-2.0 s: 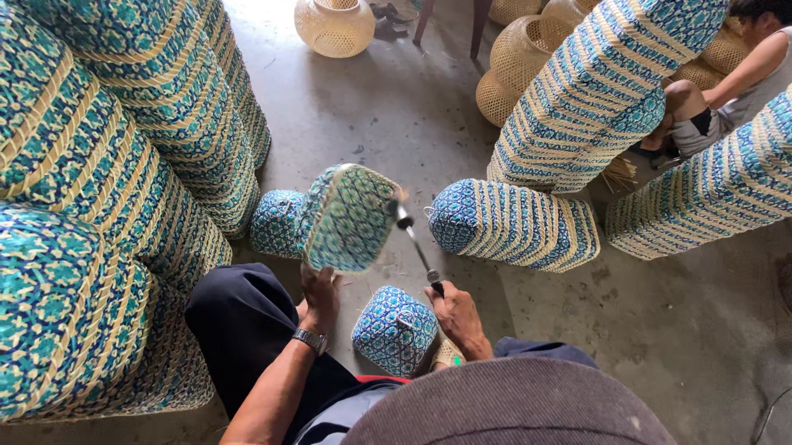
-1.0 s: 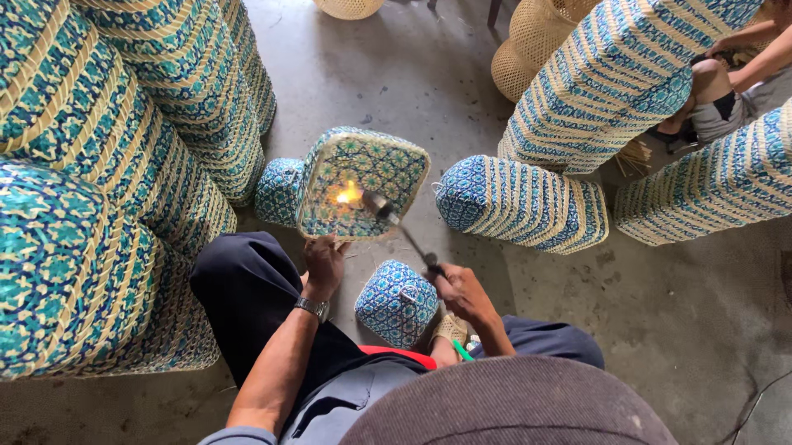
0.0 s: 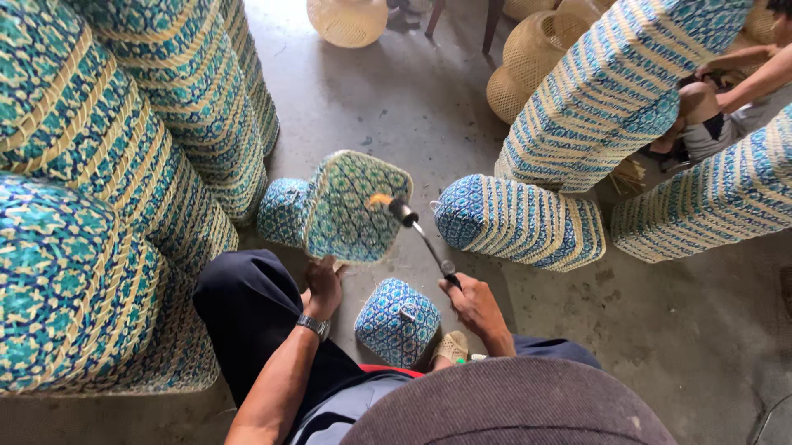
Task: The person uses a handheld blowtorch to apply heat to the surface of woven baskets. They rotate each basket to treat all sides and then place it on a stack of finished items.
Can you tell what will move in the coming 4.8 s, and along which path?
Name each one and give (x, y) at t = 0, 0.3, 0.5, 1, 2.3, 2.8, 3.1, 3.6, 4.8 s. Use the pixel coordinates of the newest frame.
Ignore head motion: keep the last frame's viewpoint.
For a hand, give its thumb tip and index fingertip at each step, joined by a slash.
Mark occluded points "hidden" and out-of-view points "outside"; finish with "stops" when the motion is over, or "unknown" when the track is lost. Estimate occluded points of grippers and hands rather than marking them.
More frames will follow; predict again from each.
handheld gas blowtorch: (427, 242) (394, 239) (397, 267) (482, 228) (457, 240) (460, 235) (479, 235) (479, 235) (464, 246)
teal patterned woven basket: (354, 208) (378, 219) (378, 216) (366, 215) (342, 206) (339, 212) (331, 205) (319, 163) (327, 157)
left hand: (322, 254)/(324, 248) (337, 252)/(343, 248) (334, 247)/(345, 245) (334, 256)/(346, 255) (325, 220)/(320, 204) (299, 215)/(298, 207) (264, 191)/(268, 199) (250, 175)/(261, 174) (266, 160)/(274, 157)
right hand: (443, 284)/(447, 291) (423, 276)/(425, 277) (423, 289)/(428, 294) (470, 270)/(473, 281) (484, 285)/(486, 297) (491, 277)/(501, 295) (506, 277)/(516, 297) (507, 279)/(514, 298) (495, 287)/(500, 301)

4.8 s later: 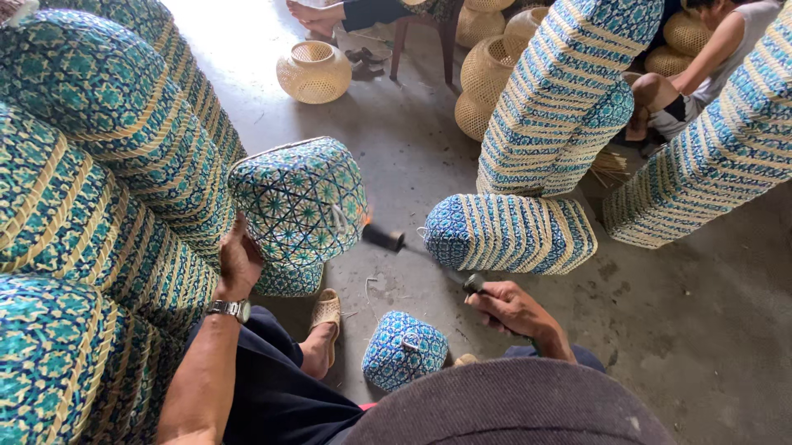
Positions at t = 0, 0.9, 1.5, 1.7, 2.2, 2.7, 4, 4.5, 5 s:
handheld gas blowtorch: (436, 261) (417, 247) (417, 243) (418, 240) (408, 250) (414, 270) (423, 234) (439, 234) (429, 258)
teal patterned woven basket: (298, 203) (310, 241) (326, 249) (334, 244) (331, 239) (305, 228) (318, 239) (303, 219) (305, 214)
left hand: (240, 215)/(249, 211) (281, 227)/(279, 241) (295, 246)/(303, 241) (306, 250)/(313, 243) (311, 249)/(317, 240) (288, 245)/(292, 236) (272, 240)/(279, 239) (253, 245)/(260, 246) (274, 239)/(282, 232)
right hand: (472, 294)/(480, 308) (458, 276)/(469, 289) (455, 269)/(464, 282) (447, 271)/(454, 282) (438, 281)/(439, 284) (444, 302)/(446, 305) (455, 258)/(467, 272) (474, 265)/(488, 283) (459, 288)/(463, 300)

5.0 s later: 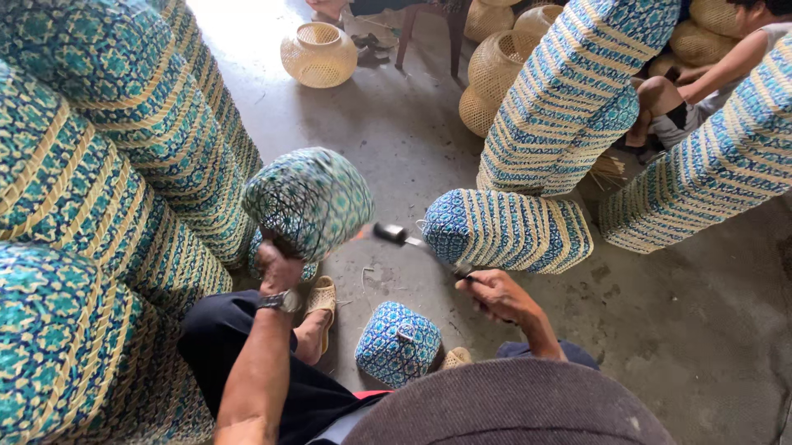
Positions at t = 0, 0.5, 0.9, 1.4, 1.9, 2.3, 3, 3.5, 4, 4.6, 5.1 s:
handheld gas blowtorch: (433, 253) (416, 243) (447, 241) (424, 225) (435, 204) (434, 209) (432, 212) (436, 219) (435, 215) (430, 216) (427, 207)
teal patterned woven basket: (308, 203) (322, 218) (321, 218) (319, 217) (286, 236) (282, 247) (292, 235) (284, 240) (289, 239) (291, 239) (289, 247)
left hand: (276, 226)/(284, 220) (291, 211)/(293, 212) (265, 217)/(275, 217) (304, 235)/(311, 232) (307, 266)/(303, 265) (301, 273)/(296, 270) (296, 228)/(262, 236) (312, 212)/(294, 194) (295, 211)/(286, 207) (310, 229)/(300, 206) (331, 235)/(324, 218)
right hand: (462, 285)/(465, 298) (458, 268)/(461, 281) (476, 269)/(486, 288) (450, 258)/(450, 266) (453, 234)/(462, 251) (458, 241)/(457, 245) (459, 242)/(459, 243) (438, 235)/(438, 233) (460, 243)/(461, 243) (458, 251)/(459, 245) (446, 238)/(453, 243)

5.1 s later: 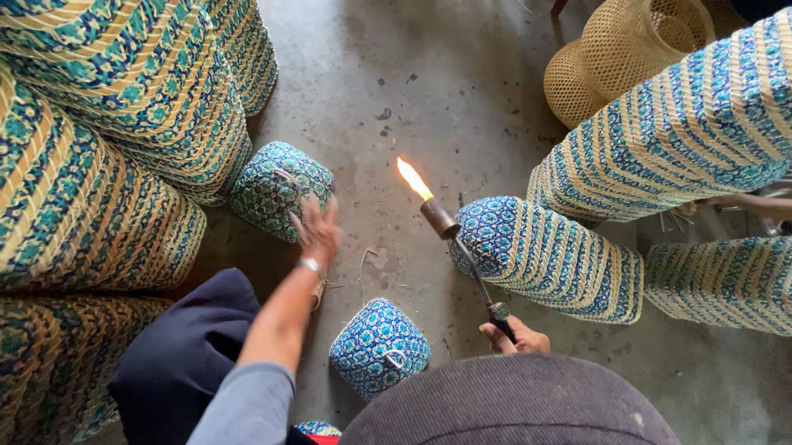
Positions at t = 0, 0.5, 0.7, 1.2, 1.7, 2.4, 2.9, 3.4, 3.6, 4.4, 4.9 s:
handheld gas blowtorch: (473, 265) (497, 287) (500, 296) (502, 325) (459, 375) (448, 411) (453, 410) (454, 410) (465, 401) (484, 394) (508, 385)
blue patterned woven basket: (379, 347) (371, 345) (371, 347) (372, 305) (345, 202) (331, 177) (319, 158) (313, 150) (311, 151) (314, 207) (321, 223)
left hand: (333, 223)/(330, 199) (382, 371)/(368, 330) (387, 382)/(393, 347) (368, 308)/(364, 311) (270, 228)/(273, 233) (242, 213)/(255, 219) (246, 214)/(255, 213) (247, 215)/(258, 214) (250, 220)/(263, 219) (252, 228)/(272, 220) (274, 239)/(286, 234)
right hand: (484, 327)/(490, 332) (502, 347)/(505, 359) (502, 358)/(506, 374) (505, 380)/(505, 391) outside/(474, 439) outside outside outside outside outside outside

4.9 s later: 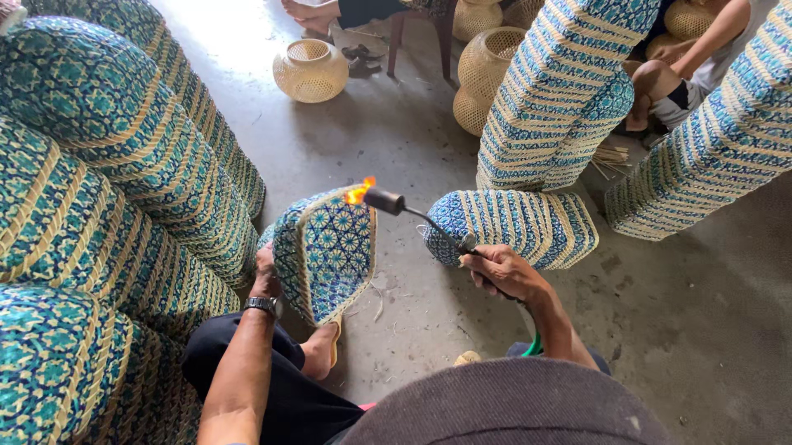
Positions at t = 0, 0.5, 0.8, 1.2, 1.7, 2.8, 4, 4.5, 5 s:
handheld gas blowtorch: (434, 225) (435, 230) (421, 242) (427, 246) (402, 256) (469, 199) (385, 281) (376, 280) (401, 257)
blue patterned woven basket: (322, 253) (321, 257) (319, 261) (318, 252) (344, 254) (415, 287) (376, 257) (368, 259) (365, 259)
left hand: (285, 242)/(292, 238) (276, 228)/(285, 241) (274, 229)/(280, 242) (275, 228)/(280, 239) (309, 248)/(314, 250) (323, 273)/(342, 269) (336, 280)/(344, 271) (341, 286)/(339, 276) (338, 288)/(335, 277)
right hand: (465, 260)/(474, 279) (467, 266)/(474, 281) (466, 274)/(471, 285) (464, 278)/(474, 290) (438, 285)/(449, 294) (464, 249)/(472, 254) (417, 302)/(427, 314) (414, 304)/(416, 303) (423, 287)/(432, 292)

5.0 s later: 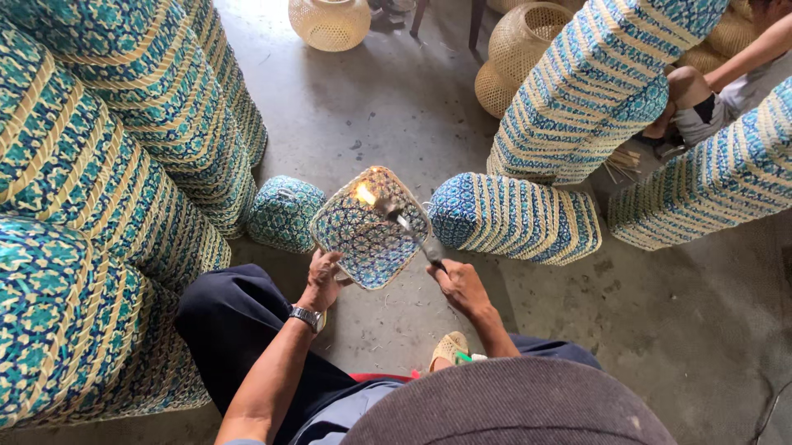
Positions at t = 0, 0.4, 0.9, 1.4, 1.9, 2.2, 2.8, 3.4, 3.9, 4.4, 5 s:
handheld gas blowtorch: (412, 232) (403, 233) (386, 251) (391, 231) (421, 245) (435, 225) (447, 220) (441, 205) (425, 231) (473, 197) (459, 198)
blue patterned woven basket: (370, 227) (366, 214) (357, 202) (358, 197) (329, 183) (337, 190) (338, 189) (357, 205) (367, 200) (380, 226) (394, 238)
left hand: (340, 253)/(336, 241) (336, 252)/(345, 248) (333, 249)/(329, 240) (347, 254)/(338, 246) (313, 233)/(305, 227) (313, 233)/(307, 222) (301, 215)/(302, 207) (318, 212)/(320, 214) (329, 213)/(333, 213) (329, 229)/(332, 235) (393, 298)/(396, 267)
right hand: (430, 266)/(437, 272) (416, 269)/(424, 275) (412, 278)/(417, 281) (409, 264)/(413, 266) (439, 285)/(445, 297) (453, 265)/(459, 281) (467, 253)/(473, 278) (457, 243)/(461, 263) (435, 261)/(446, 273) (459, 246)/(473, 253) (447, 243)/(457, 248)

